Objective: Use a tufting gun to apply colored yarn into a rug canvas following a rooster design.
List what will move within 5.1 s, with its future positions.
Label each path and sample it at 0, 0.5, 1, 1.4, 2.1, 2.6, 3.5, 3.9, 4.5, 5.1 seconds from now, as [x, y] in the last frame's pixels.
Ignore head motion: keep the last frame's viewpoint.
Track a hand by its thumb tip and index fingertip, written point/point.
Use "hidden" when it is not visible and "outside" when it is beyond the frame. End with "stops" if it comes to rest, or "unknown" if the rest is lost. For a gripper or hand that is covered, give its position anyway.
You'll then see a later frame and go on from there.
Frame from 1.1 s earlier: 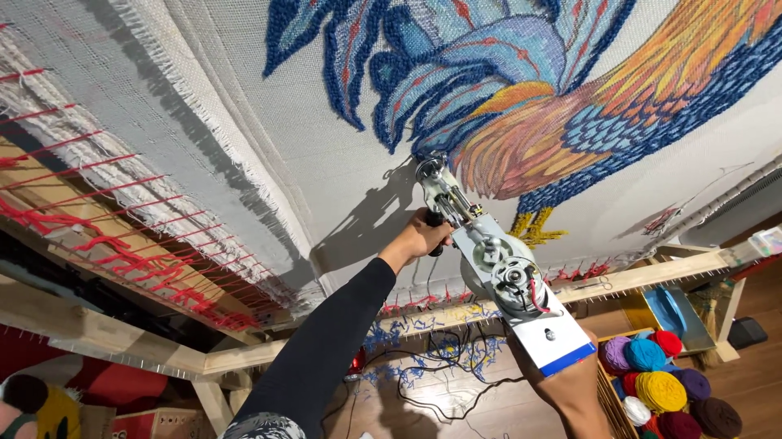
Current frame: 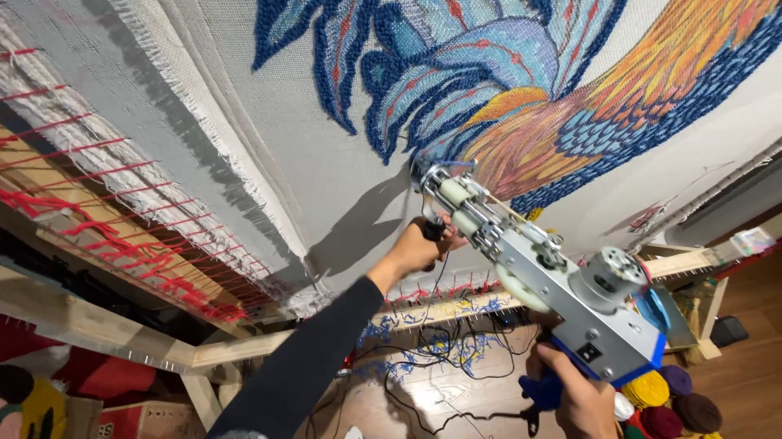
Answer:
silver and blue tufting gun: [538, 274] [575, 278] [591, 287] [588, 292] [567, 296] [547, 289] [527, 276] [512, 266] [513, 261] [535, 270]
left hand: [461, 239]/[451, 234] [493, 233]/[490, 241] [447, 207]/[450, 203] [427, 176]/[415, 177] [465, 262]/[452, 227] [473, 255]/[471, 259] [468, 242]/[461, 241] [455, 226]/[451, 226] [452, 220]/[448, 220] [470, 232]/[462, 209]
right hand: [544, 348]/[541, 337] [582, 369]/[569, 335] [592, 374]/[576, 342] [588, 377]/[580, 346] [569, 378]/[560, 346] [551, 368]/[545, 341] [528, 351]/[535, 329] [500, 333]/[500, 326] [497, 331]/[491, 323] [524, 343]/[527, 322]

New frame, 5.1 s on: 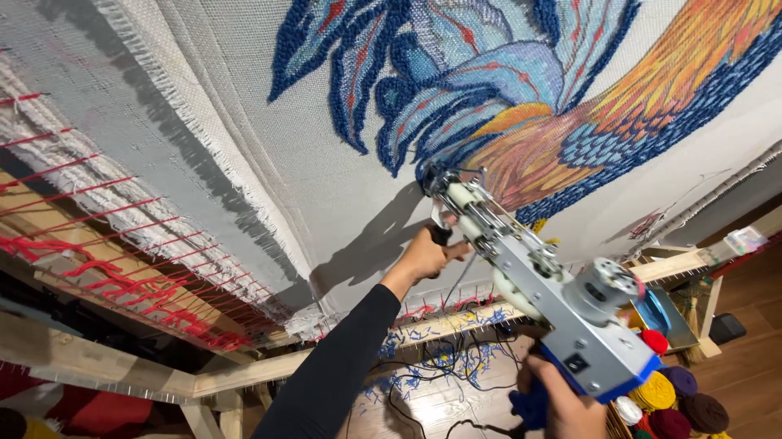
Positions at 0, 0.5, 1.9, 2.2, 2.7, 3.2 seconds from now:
silver and blue tufting gun: [538, 283] [591, 307] [563, 312] [560, 312] [543, 303] [514, 280]
left hand: [469, 245]/[460, 222] [497, 269]/[501, 273] [480, 272]/[475, 272] [483, 279]/[475, 274] [475, 269]/[466, 264] [452, 235]/[452, 233]
right hand: [532, 360]/[534, 337] [593, 396]/[578, 364] [566, 396]/[554, 366] [562, 394]/[550, 366] [542, 384]/[542, 357] [504, 346]/[501, 337]

